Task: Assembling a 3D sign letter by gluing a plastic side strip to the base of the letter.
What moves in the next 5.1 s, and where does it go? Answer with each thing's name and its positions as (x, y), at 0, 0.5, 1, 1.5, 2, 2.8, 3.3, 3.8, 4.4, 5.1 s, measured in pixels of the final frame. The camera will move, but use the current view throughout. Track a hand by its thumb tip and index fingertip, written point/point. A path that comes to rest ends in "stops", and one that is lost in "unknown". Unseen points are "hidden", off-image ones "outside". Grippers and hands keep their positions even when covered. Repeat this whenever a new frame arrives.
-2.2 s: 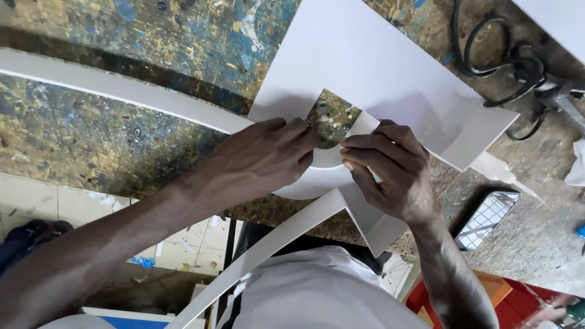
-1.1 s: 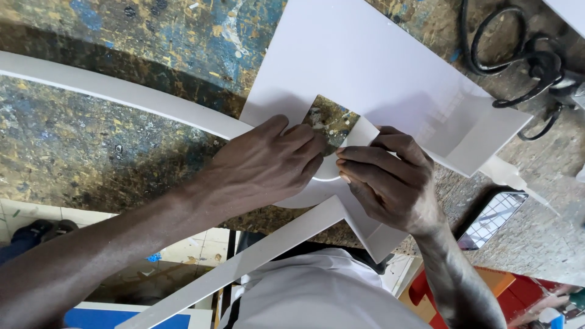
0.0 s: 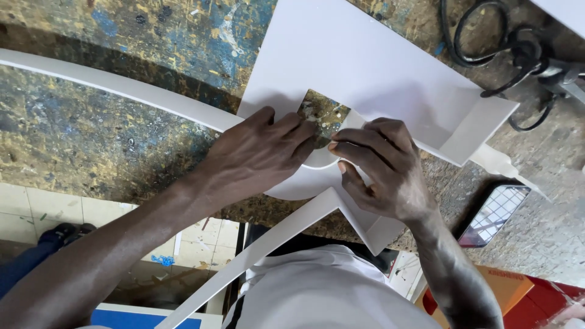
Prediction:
long white plastic side strip: (128, 88) (58, 78) (69, 95) (52, 125) (43, 114) (28, 93) (29, 92) (30, 89) (30, 93) (52, 107)
small white glue bottle: (495, 161) (495, 161) (495, 161) (495, 161) (451, 223) (350, 216) (342, 215) (359, 216) (354, 219) (374, 214)
left hand: (294, 137)/(300, 133) (272, 145)/(292, 138) (264, 144)/(283, 130) (280, 148)/(303, 136) (279, 140)/(305, 129) (280, 138)/(300, 129) (278, 138)/(300, 130) (280, 136)/(299, 128) (277, 136)/(299, 129) (289, 146)/(301, 129)
right hand: (343, 156)/(334, 149) (317, 152)/(320, 146) (321, 164)/(326, 141) (482, 196)/(549, 214) (440, 234)/(473, 221) (335, 219)/(356, 214) (327, 212)/(348, 213) (345, 211)/(367, 211) (338, 214)/(359, 214) (357, 206)/(379, 209)

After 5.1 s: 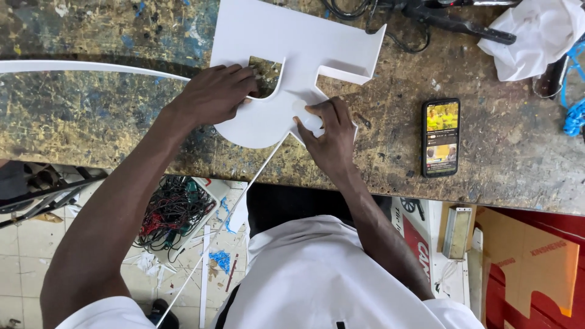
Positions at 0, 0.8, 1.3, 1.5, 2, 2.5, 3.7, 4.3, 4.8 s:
long white plastic side strip: (91, 66) (139, 71) (130, 72) (122, 71) (92, 71) (87, 68) (67, 72) (67, 73) (63, 84)
small white glue bottle: (309, 118) (348, 104) (373, 82) (374, 82) (402, 69) stops
left hand: (247, 100)/(253, 87) (236, 102)/(246, 87) (235, 100)/(248, 87) (234, 98)/(250, 86) (236, 98)/(249, 88) (245, 98)/(256, 83) stops
right hand: (296, 118)/(309, 111) (341, 111)/(350, 89) (368, 88)/(381, 76) (370, 85)/(383, 73) (396, 76)/(413, 67) (272, 122)/(275, 86) (262, 130)/(263, 95) (287, 116)/(285, 97) (331, 104)/(322, 85)

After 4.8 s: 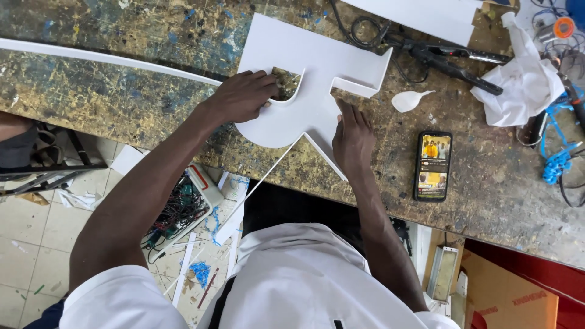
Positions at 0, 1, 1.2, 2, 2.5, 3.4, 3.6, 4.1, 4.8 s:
long white plastic side strip: (114, 59) (106, 76) (121, 79) (138, 48) (156, 37) (204, 27) (198, 27) (201, 23) (178, 38)
left hand: (267, 102)/(275, 92) (262, 112)/(270, 101) (259, 112)/(270, 103) (212, 73)/(204, 54) (206, 67)/(168, 50) (242, 65)/(215, 39) (240, 66)/(211, 41) (240, 68)/(212, 38) (266, 115)/(274, 100)
right hand: (342, 118)/(336, 101) (283, 104)/(275, 104) (281, 106)/(276, 104) (287, 104)/(263, 98) (286, 104)/(262, 95) (290, 106)/(264, 95) (289, 105)/(264, 95) (288, 106)/(264, 95) (284, 107)/(272, 102)

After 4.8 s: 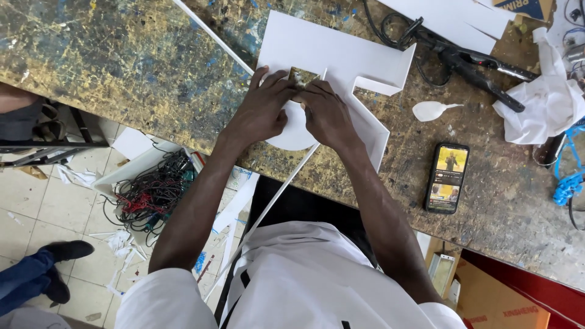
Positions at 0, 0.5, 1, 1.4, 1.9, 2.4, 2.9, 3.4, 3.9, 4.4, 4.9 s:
white plastic letter R: (338, 85) (338, 85) (338, 85) (338, 85) (312, 105) (341, 63) (342, 50) (344, 36) (346, 22) (318, 46) (281, 79)
long white plastic side strip: (203, 26) (198, 10) (189, 3) (193, 5) (182, 13) outside (202, 38) (188, 86) (176, 131) (190, 223) (277, 199)
small white glue bottle: (429, 111) (429, 111) (419, 112) (405, 158) (388, 162) (416, 175) (406, 163) (446, 159) (437, 190) (384, 142) (356, 149)
left hand: (286, 112)/(295, 98) (301, 108)/(298, 100) (294, 103)/(294, 98) (289, 103)/(293, 98) (270, 117)/(270, 114) (275, 71)/(294, 66) unknown
right hand: (305, 106)/(293, 100) (372, 128)/(365, 119) (410, 114)/(425, 103) (395, 153)/(397, 151) (377, 153)/(385, 150) (400, 166)/(407, 165) (395, 162)/(392, 146) (425, 156)/(429, 137) (419, 184)/(425, 172) (369, 140)/(377, 118) (350, 147)/(354, 127)

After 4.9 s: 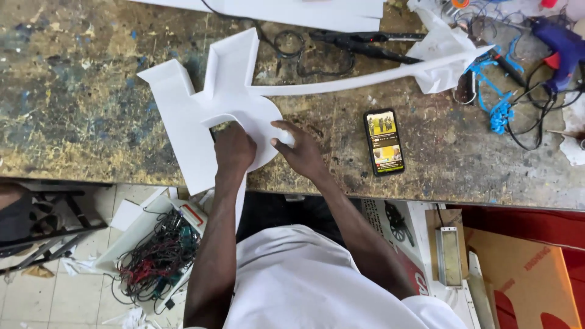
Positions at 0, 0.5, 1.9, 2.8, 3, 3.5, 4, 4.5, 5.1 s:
long white plastic side strip: (239, 208) (231, 227) (224, 233) (232, 244) (234, 242) (133, 263) (111, 202) (112, 165) (119, 153)
small white glue bottle: (285, 138) (291, 143) (354, 101) (272, 106) (251, 105) (252, 105) (256, 109) (253, 108) (250, 107)
left hand: (245, 134)/(239, 133) (244, 140)/(234, 139) (240, 127)/(230, 126) (249, 132)/(237, 122) (249, 130)/(238, 122) (231, 164)/(231, 147) (222, 148)/(221, 142) (217, 136)/(217, 135) (222, 137)/(223, 132)
right hand: (273, 136)/(272, 119) (279, 144)/(277, 130) (357, 104)/(355, 97) (258, 109)/(261, 98) (232, 109)/(234, 104) (235, 106)/(238, 104) (239, 106)/(246, 105) (236, 106)/(245, 108) (234, 106)/(241, 106)

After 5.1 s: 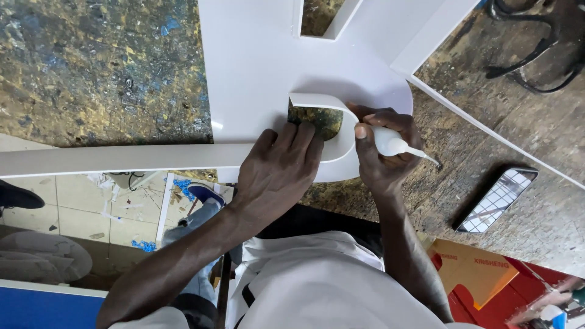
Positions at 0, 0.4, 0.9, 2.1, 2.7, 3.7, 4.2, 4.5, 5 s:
long white plastic side strip: (119, 158) (120, 157) (111, 160) (77, 184) stops
small white glue bottle: (388, 142) (389, 141) (391, 137) (394, 198) (374, 197) (389, 183) (386, 184) (380, 193) (410, 194)
left hand: (302, 143)/(311, 140) (305, 145)/(314, 140) (304, 141)/(308, 141) (289, 141)/(302, 132) (297, 140)/(304, 133) (293, 141)/(301, 132) (295, 143)/(305, 129) stops
right hand: (357, 121)/(366, 119) (357, 121)/(366, 119) (364, 123)/(371, 114) (373, 197)/(395, 193) (353, 193)/(376, 194) (370, 179)/(394, 183) (367, 179)/(392, 183) (361, 187)/(385, 192) (394, 195)/(418, 186)

